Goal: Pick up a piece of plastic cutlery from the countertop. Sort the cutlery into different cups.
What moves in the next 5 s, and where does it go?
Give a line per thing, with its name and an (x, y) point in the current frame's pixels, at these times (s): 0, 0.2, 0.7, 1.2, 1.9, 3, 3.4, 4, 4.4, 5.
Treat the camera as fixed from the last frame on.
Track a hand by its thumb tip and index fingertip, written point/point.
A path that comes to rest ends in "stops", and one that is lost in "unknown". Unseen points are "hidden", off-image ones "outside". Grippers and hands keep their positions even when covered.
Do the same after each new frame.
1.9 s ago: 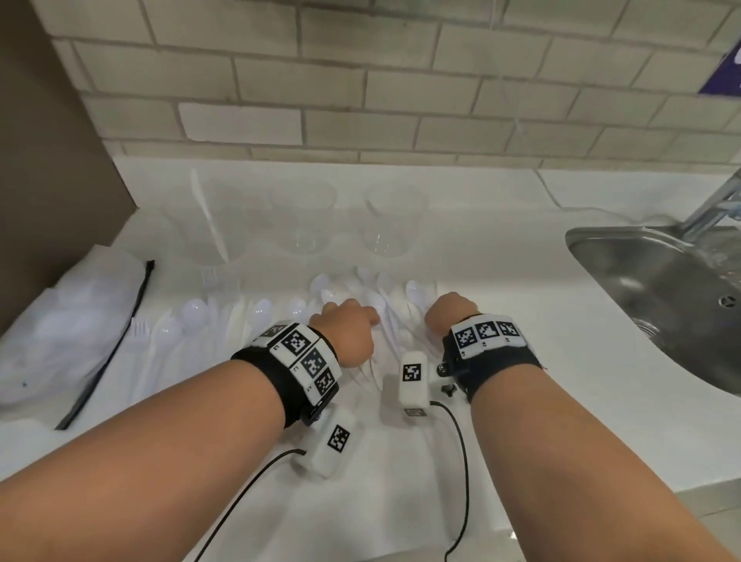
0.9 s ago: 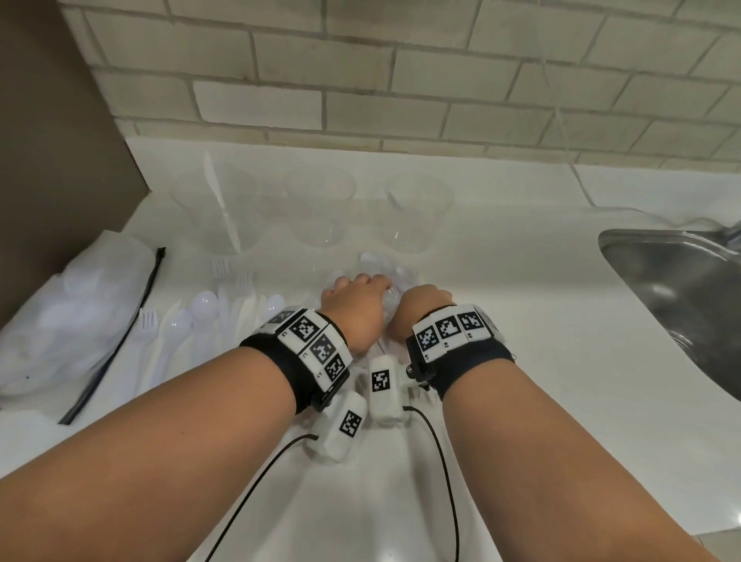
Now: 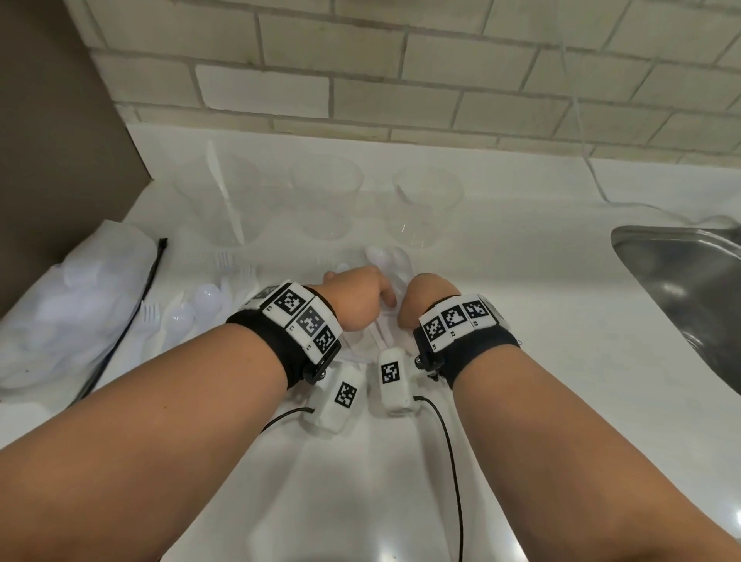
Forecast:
bunch of white plastic cutlery: (391, 284) (390, 285) (414, 272) (431, 207) (332, 179) (293, 198) (268, 170) (222, 182) (222, 182) (232, 182)
left hand: (357, 300)/(398, 300) (351, 301)/(398, 307) (342, 308)/(385, 311) (372, 231)/(382, 258) (305, 241)/(332, 238) (328, 207)/(329, 214) (312, 189)/(316, 201) (263, 187)/(264, 204) (263, 198)/(259, 212) (246, 207)/(234, 201)
right hand: (408, 322)/(417, 311) (408, 316)/(418, 303) (440, 316)/(438, 311) (417, 264)/(416, 246) (295, 232)/(298, 217) (275, 278)/(267, 252) (263, 261)/(266, 260) (213, 136)/(216, 127) (210, 119)/(215, 128) (191, 140)/(227, 148)

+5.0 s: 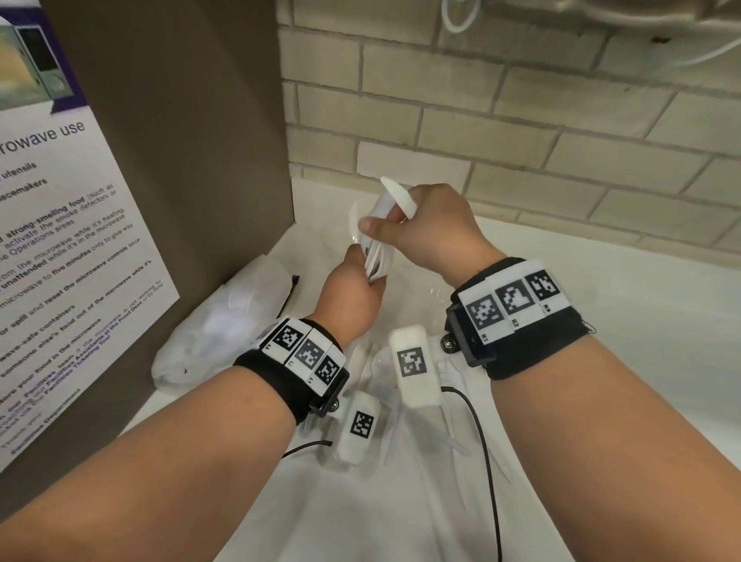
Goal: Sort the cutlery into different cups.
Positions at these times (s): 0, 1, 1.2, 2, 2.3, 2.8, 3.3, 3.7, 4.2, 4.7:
bunch of white plastic cutlery: (375, 246) (360, 244) (332, 235) (306, 244) (351, 240) (413, 232) (410, 228) (415, 238) stops
white plastic knives: (391, 203) (391, 191) (437, 132) (347, 227) stops
white plastic forks: hidden hidden hidden hidden hidden (443, 207) (456, 197) (469, 192) (439, 215) (449, 231)
left hand: (381, 269)/(370, 261) (371, 269)/(363, 269) (344, 262)/(339, 269) (319, 260)/(327, 262) (361, 259)/(370, 256) (428, 260)/(425, 260) (417, 249)/(414, 253) (423, 256)/(416, 254) (430, 267)/(420, 236) (403, 237)/(427, 232)
right hand: (364, 215)/(388, 223) (390, 160)/(396, 168) (448, 97)/(443, 99) (358, 184)/(358, 176) (366, 183)/(366, 182) (452, 186)/(438, 200) (417, 196)/(435, 190) (427, 191)/(434, 191) (414, 217)/(408, 218) (425, 234)/(417, 231)

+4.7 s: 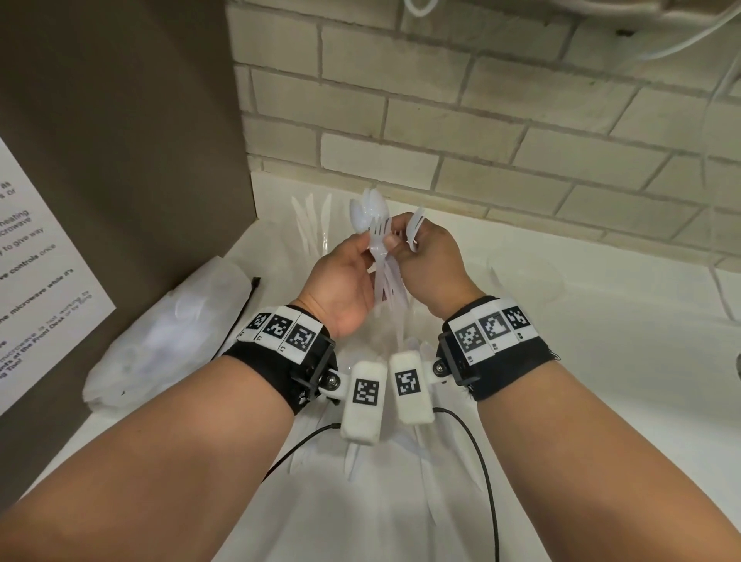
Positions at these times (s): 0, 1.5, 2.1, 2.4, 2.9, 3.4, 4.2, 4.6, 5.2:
bunch of white plastic cutlery: (375, 238) (368, 252) (364, 260) (361, 258) (368, 260) (372, 260) (456, 284) (458, 291) (577, 229)
white plastic forks: (412, 232) (441, 187) (430, 198) (433, 194) (433, 205) (420, 276) stops
left hand: (367, 236)/(393, 231) (372, 264)/(389, 251) (372, 270)/(388, 259) (367, 269)/(384, 259) (375, 269)/(390, 258) (379, 270)/(397, 259) (460, 311)/(467, 311) (467, 324)/(462, 337) (434, 329)/(429, 316)
right hand: (390, 233)/(382, 231) (445, 175)/(437, 167) (430, 188)/(420, 188) (438, 182)/(427, 181) (437, 191)/(428, 188) (451, 203)/(448, 196) (467, 314)/(457, 230) (462, 293)/(459, 250) (590, 210)/(589, 178)

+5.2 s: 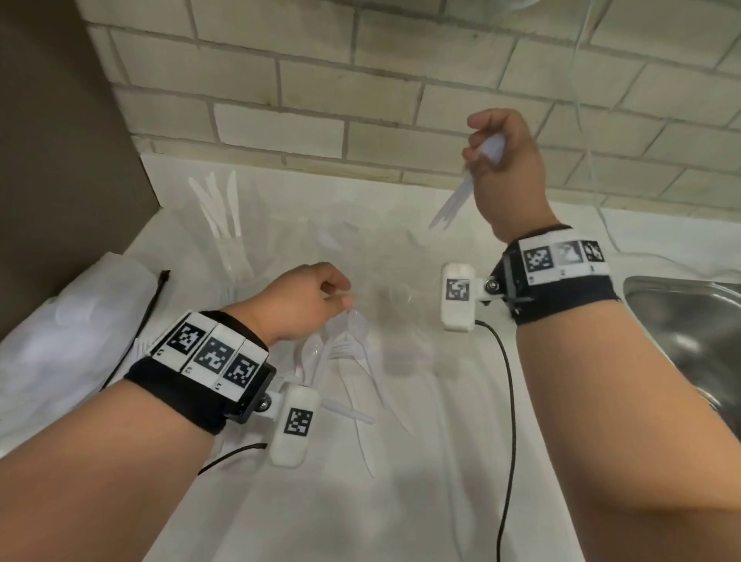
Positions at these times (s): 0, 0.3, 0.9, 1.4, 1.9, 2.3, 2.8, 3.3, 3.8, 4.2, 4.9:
bunch of white plastic cutlery: (472, 180) (438, 210) (416, 244) stops
bunch of white plastic cutlery: (345, 362) (345, 362) (353, 363) (352, 360) (344, 356) (337, 343) (347, 349) (342, 352) (338, 334) (347, 227) (308, 228)
left hand: (352, 295)/(349, 283) (315, 406)/(333, 332) (313, 392)/(329, 395) (303, 341)/(318, 328) (312, 390)/(314, 359) (301, 349)/(327, 302) (309, 339)/(336, 305) (311, 340)/(331, 313) (270, 302)/(288, 278) (298, 287)/(337, 317) (270, 279)/(301, 274)
right hand: (480, 160)/(473, 127) (435, 208)/(421, 192) (415, 298)/(425, 312) (411, 366)/(409, 368) (326, 389)/(365, 362) (314, 407)/(360, 345) (362, 380)/(370, 344) (360, 373)/(368, 345) (354, 350)/(359, 346) (321, 231)/(327, 213) (272, 260)/(278, 228)

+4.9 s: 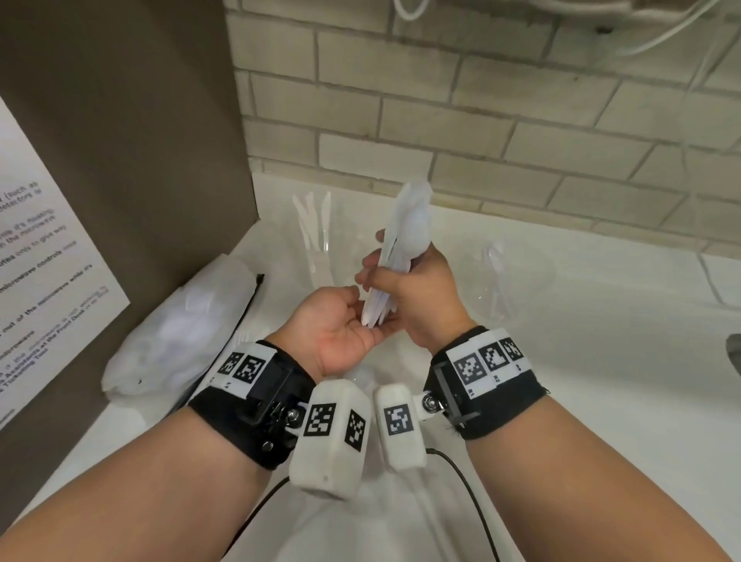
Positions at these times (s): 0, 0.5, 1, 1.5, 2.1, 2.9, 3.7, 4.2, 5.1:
bunch of white plastic cutlery: (398, 249) (361, 276) (350, 260) (308, 226) (324, 240) (336, 253) (338, 251) (334, 260) (262, 261)
white plastic knives: hidden hidden hidden hidden hidden (383, 205) (371, 213) (373, 220) (379, 143)
left hand: (360, 292)/(386, 290) (395, 279)/(376, 247) (378, 250)/(369, 241) (344, 236)/(362, 247) (356, 290)/(367, 262) (358, 275)/(355, 274) (359, 273)/(354, 263) (357, 281)/(358, 280) (283, 269)/(295, 270)
right hand: (368, 275)/(377, 247) (340, 322)/(334, 319) (332, 330)/(356, 349) (339, 305)/(342, 304) (330, 251)/(338, 267) (353, 173)/(351, 179) (354, 221)/(356, 215) (349, 226)/(341, 218) (373, 115)/(363, 120)

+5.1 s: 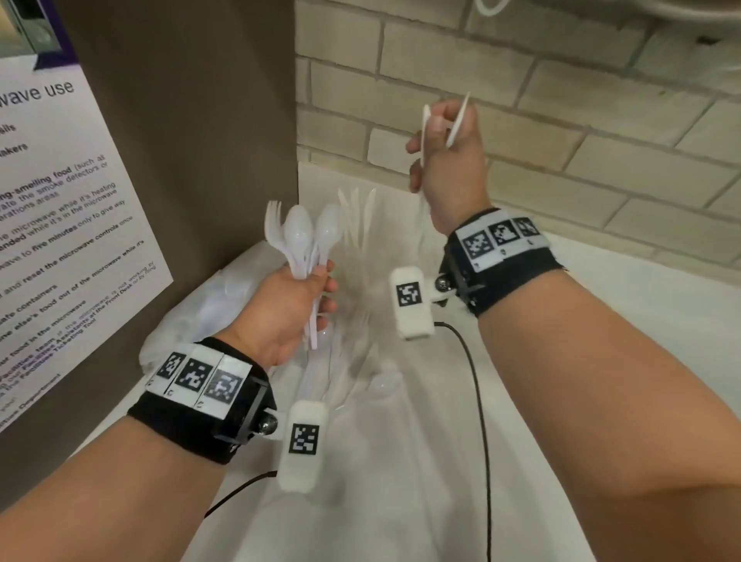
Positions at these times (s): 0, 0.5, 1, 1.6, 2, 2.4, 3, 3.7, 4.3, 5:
bunch of white plastic cutlery: (306, 255) (284, 253) (313, 251) (401, 277) (385, 279) (390, 285) (388, 287) (373, 279) (378, 278) (463, 313)
white plastic knives: (440, 145) (381, 149) (349, 222) stops
white plastic forks: hidden hidden hidden (419, 216) (453, 230) (448, 247) (425, 252) (521, 216) (479, 248) hidden
left hand: (325, 265)/(337, 267) (303, 263)/(317, 263) (334, 265)/(346, 265) (404, 296)/(409, 297) (400, 288)/(420, 285) (403, 289)/(416, 291) (401, 295)/(420, 296) (384, 285)/(400, 289) (389, 284)/(405, 288) (473, 346)/(470, 361)
right hand: (439, 115)/(429, 119) (367, 139)/(367, 117) (371, 155)/(366, 155) (427, 180)/(434, 190) (413, 234)/(424, 227) (423, 250)/(421, 246) (405, 254)/(397, 237) (534, 191)/(529, 172) (480, 215)/(486, 207) (450, 296)/(454, 265)

